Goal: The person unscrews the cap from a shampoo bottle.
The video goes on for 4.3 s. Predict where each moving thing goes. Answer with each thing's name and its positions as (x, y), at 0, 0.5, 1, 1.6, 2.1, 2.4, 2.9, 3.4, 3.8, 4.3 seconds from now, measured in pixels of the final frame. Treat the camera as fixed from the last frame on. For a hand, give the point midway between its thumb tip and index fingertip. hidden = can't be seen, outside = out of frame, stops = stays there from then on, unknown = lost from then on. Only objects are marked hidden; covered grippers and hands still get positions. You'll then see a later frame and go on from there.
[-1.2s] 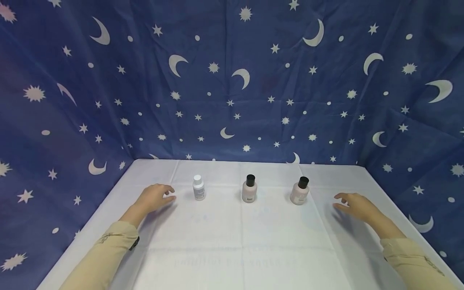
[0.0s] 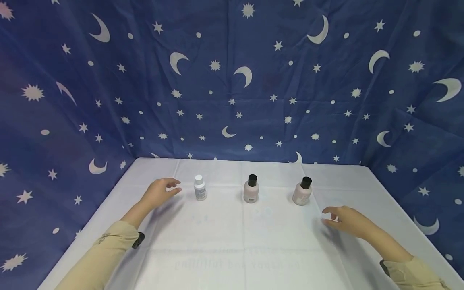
left hand: (180, 186) (182, 181) (182, 181) (192, 177) (196, 177) (197, 175) (199, 173) (201, 177) stops
right hand: (322, 219) (297, 223) (275, 218) (240, 213) (221, 205) (214, 195) (205, 187) (200, 189) stops

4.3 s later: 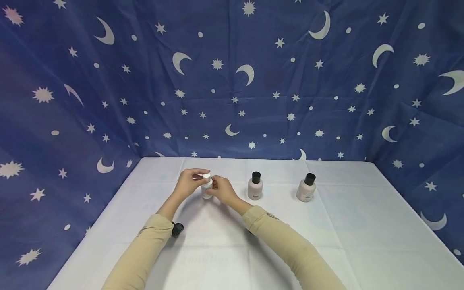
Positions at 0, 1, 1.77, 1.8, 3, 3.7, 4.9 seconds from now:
small white shampoo bottle: (207, 189) (219, 201) (234, 200) (235, 199) (243, 188) (244, 181) (248, 182)
white bottle cap: (207, 176) (218, 185) (231, 183) (231, 183) (240, 171) (239, 168) (245, 168)
left hand: (208, 176) (220, 184) (234, 183) (234, 182) (245, 169) (244, 169) (246, 166)
right hand: (206, 187) (217, 198) (233, 197) (233, 197) (241, 183) (242, 178) (246, 179)

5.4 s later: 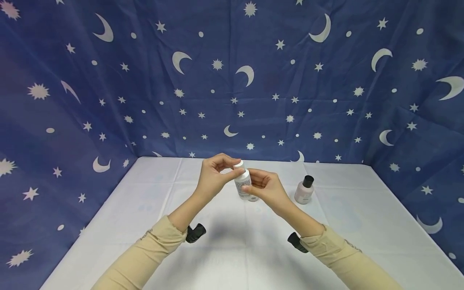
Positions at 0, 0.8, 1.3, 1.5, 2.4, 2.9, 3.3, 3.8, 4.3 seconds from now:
left hand: (241, 168) (241, 157) (243, 161) (242, 163) (244, 162) (239, 156) (242, 164) (239, 167) (241, 156)

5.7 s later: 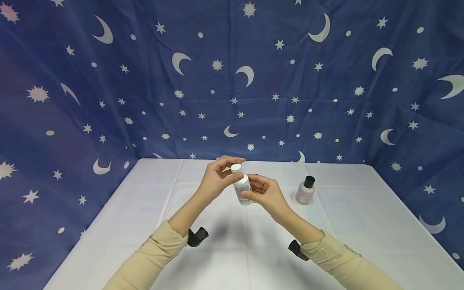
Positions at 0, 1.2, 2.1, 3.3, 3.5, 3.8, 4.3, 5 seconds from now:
left hand: (243, 167) (238, 169) (235, 159) (240, 165) (237, 162) (239, 165) (239, 168) (234, 168)

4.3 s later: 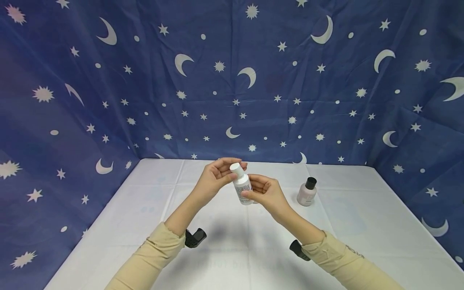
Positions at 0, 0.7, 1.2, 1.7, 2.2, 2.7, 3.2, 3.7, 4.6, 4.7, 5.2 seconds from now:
small white shampoo bottle: (243, 189) (242, 189) (241, 188) (241, 189) (241, 190) (240, 192) (233, 195) (221, 197) (208, 190) (207, 191) (204, 191)
white bottle cap: (236, 169) (233, 169) (231, 168) (229, 169) (223, 172) (216, 177) (209, 185) (199, 195) (201, 217) (203, 221) (204, 224)
left hand: (241, 169) (236, 169) (233, 167) (231, 170) (226, 172) (218, 178) (211, 186) (201, 196) (204, 218) (205, 221) (206, 226)
right hand: (241, 185) (240, 184) (238, 184) (239, 186) (239, 186) (237, 189) (230, 191) (218, 195) (205, 188) stops

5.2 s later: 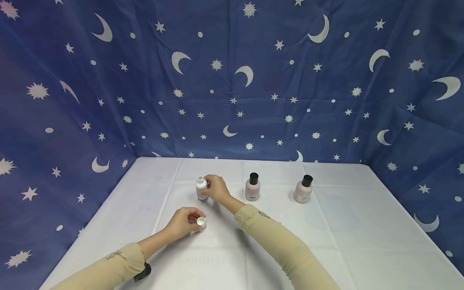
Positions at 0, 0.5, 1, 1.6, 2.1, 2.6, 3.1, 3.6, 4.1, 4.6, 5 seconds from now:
left hand: (203, 224) (203, 224) (202, 225) (201, 226) (200, 227) (199, 226) (196, 213) (212, 203) (238, 189) (253, 177) (255, 168)
right hand: (200, 187) (200, 186) (201, 188) (200, 189) (205, 192) (210, 194) (216, 196) (222, 201) (231, 206) (244, 206) (255, 203)

